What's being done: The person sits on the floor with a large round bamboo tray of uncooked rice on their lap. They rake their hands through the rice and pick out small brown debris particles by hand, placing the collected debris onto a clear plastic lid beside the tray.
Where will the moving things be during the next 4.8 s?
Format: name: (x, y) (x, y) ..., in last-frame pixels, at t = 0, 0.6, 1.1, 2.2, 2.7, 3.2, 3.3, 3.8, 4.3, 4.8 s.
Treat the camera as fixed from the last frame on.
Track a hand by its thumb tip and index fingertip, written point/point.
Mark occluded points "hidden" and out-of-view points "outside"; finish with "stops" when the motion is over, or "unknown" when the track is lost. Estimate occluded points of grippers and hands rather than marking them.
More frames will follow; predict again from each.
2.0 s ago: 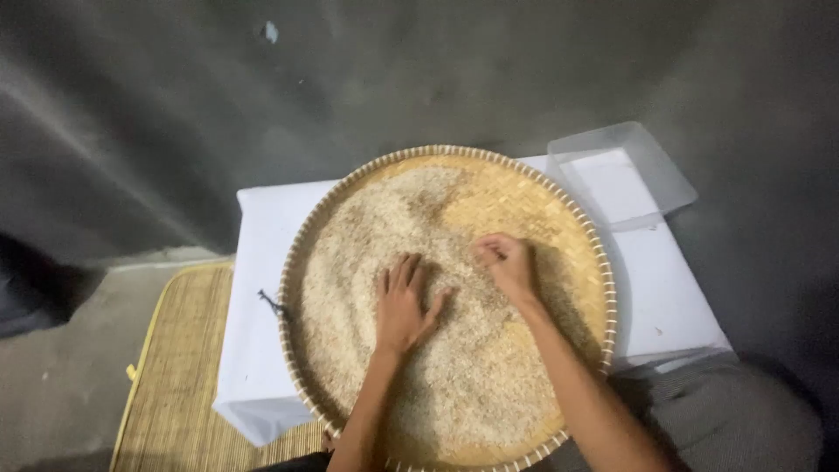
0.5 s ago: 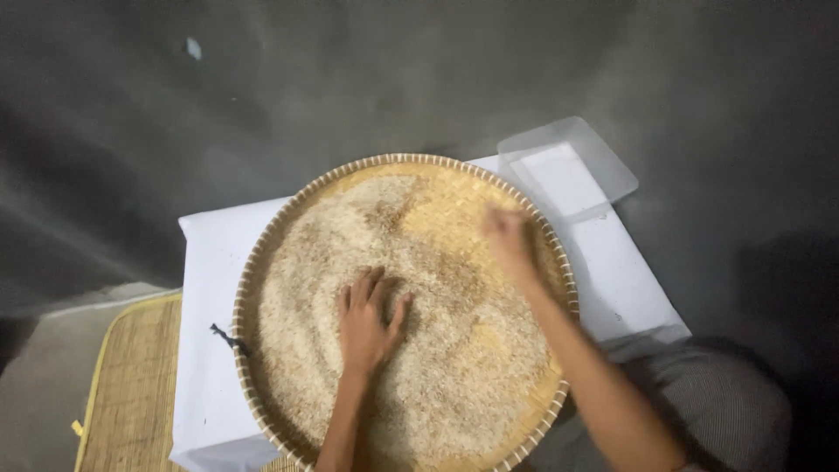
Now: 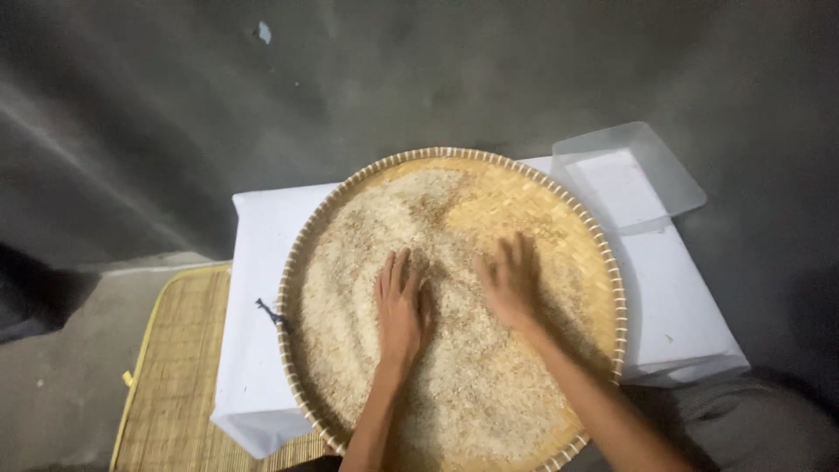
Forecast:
left hand: (426, 285)/(427, 264) (434, 291)/(423, 271) (426, 290)/(439, 275) (436, 285)/(431, 273) (442, 281)/(428, 259) (447, 286)/(441, 265) (456, 288)/(445, 266) (453, 278)/(428, 246) (450, 226)/(415, 187) (459, 213)/(454, 198)
right hand: (474, 257)/(496, 241) (452, 258)/(448, 262) (529, 228)/(515, 242) (495, 256)/(490, 250) (493, 255)/(489, 250) (534, 222)/(534, 217) (584, 194)/(585, 187) (485, 241)/(505, 210) (466, 261)/(487, 229) (467, 255)/(491, 227)

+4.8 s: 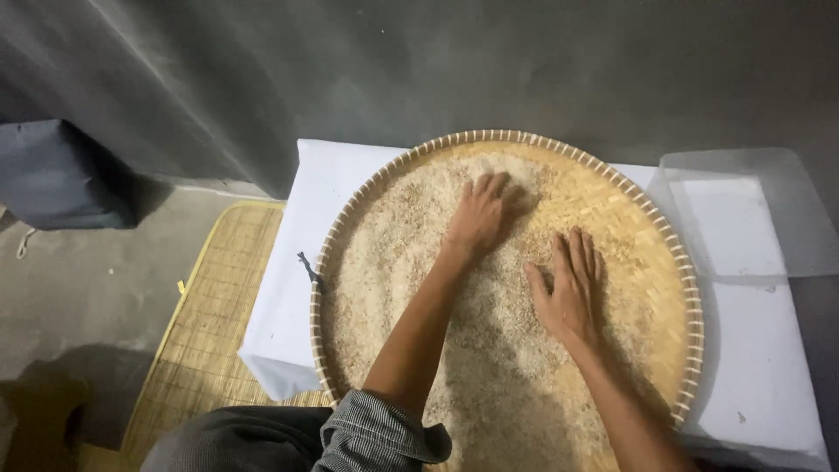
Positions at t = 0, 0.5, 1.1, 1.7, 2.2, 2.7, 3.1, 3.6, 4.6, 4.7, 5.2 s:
uncooked rice grains: (469, 304) (467, 320) (462, 317) (472, 316) (465, 322) (466, 321) (468, 319) (464, 324) (467, 328) (469, 330) (464, 324)
left hand: (524, 213)/(522, 195) (513, 282)/(502, 285) (535, 299)/(544, 245) (475, 286)/(445, 238) (479, 268)/(464, 233) (465, 265)/(464, 238) (464, 271)/(462, 240) (523, 310)/(515, 255) (500, 315)/(509, 269) (513, 328)/(526, 278) (488, 279)/(487, 250)
right hand: (526, 262)/(558, 237) (550, 265)/(558, 238) (571, 256)/(565, 240) (566, 255)/(561, 235) (520, 246)/(509, 226) (488, 289)/(474, 274) (571, 252)/(587, 229) (544, 269)/(532, 239) (541, 334)/(532, 325) (550, 321)/(541, 303) (580, 303)/(580, 292)

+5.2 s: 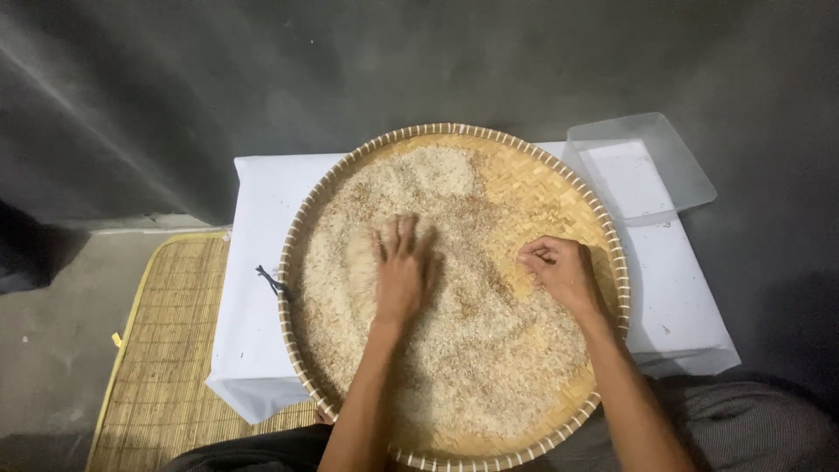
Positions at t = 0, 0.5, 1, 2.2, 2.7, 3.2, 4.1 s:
left hand: (441, 253)/(437, 228) (448, 255)/(436, 228) (445, 255)/(434, 231) (442, 262)/(441, 240) (441, 263)/(441, 240) (444, 264)/(442, 241) (494, 295)/(483, 250)
right hand: (524, 261)/(523, 252) (634, 163)/(644, 146) (645, 217)/(633, 210) (470, 299)/(466, 298) (493, 264)/(487, 259) (475, 298)/(469, 297) (519, 236)/(514, 212)

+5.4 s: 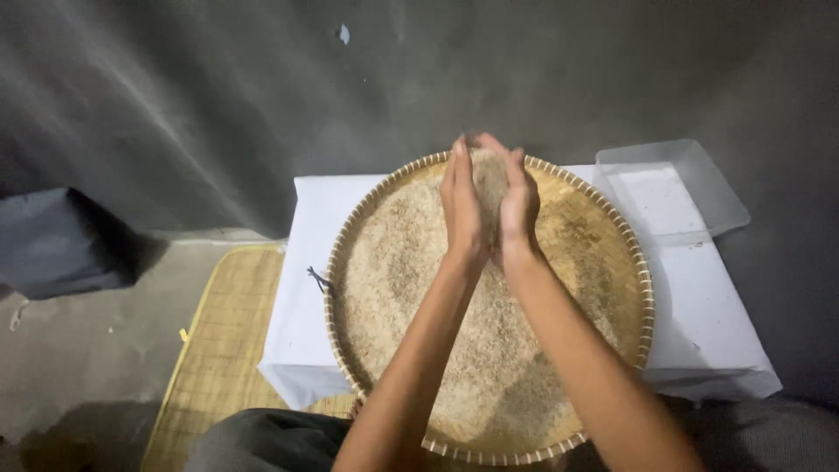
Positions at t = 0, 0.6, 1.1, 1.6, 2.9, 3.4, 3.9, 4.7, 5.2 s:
left hand: (462, 145)/(471, 136) (474, 32)/(470, 5) (475, 47)/(470, 26) (437, 264)/(444, 259) (453, 280)/(446, 278) (453, 268)/(453, 281) (464, 288)/(473, 271) (500, 316)/(487, 303) (495, 306)/(500, 288)
right hand: (489, 179)/(477, 163) (484, 81)/(473, 64) (473, 83)/(463, 56) (527, 248)/(519, 236) (565, 271)/(554, 265) (651, 203)/(667, 179) (531, 306)/(519, 290) (550, 297)/(544, 291) (539, 291)/(529, 293)

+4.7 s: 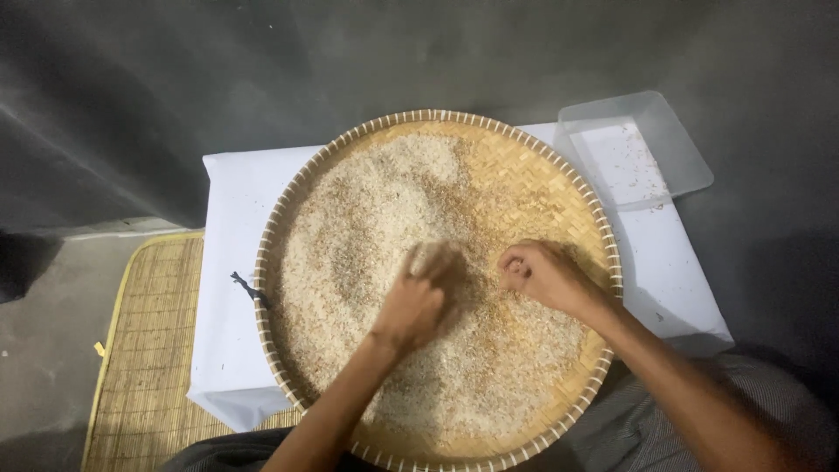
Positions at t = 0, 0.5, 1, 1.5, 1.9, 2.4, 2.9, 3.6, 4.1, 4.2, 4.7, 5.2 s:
left hand: (459, 308)/(444, 293) (454, 296)/(458, 274) (446, 290)/(449, 263) (477, 326)/(469, 274) (406, 271)/(383, 225) (487, 332)/(478, 271) (425, 278)/(405, 239) (472, 315)/(458, 260) (447, 288)/(431, 238) (448, 292)/(431, 243) (454, 308)/(439, 254) (455, 310)/(441, 258)
right hand: (513, 279)/(506, 271) (500, 272)/(490, 275) (496, 271)/(488, 269) (638, 169)/(647, 138) (511, 260)/(490, 244) (493, 248)/(482, 245) (488, 283)/(476, 277) (512, 262)/(503, 258) (674, 165)/(663, 156) (654, 184)/(659, 152) (508, 279)/(482, 258) (524, 264)/(512, 254)

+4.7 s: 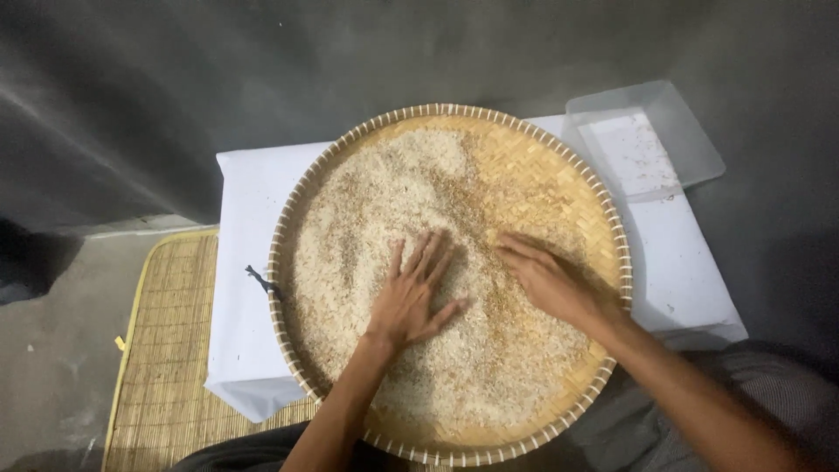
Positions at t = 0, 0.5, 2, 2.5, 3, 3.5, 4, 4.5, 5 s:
left hand: (470, 300)/(454, 247) (470, 303)/(456, 251) (418, 267)/(390, 220) (421, 265)/(395, 223) (497, 322)/(485, 267) (460, 287)/(437, 245) (461, 291)/(439, 234) (457, 289)/(437, 242) (456, 286)/(437, 244)
right hand: (523, 271)/(496, 251) (540, 256)/(527, 247) (532, 212)/(526, 212) (643, 159)/(643, 132) (506, 283)/(497, 267) (520, 254)/(519, 243) (671, 148)/(671, 135) (505, 241)/(487, 227) (472, 212)/(446, 200)

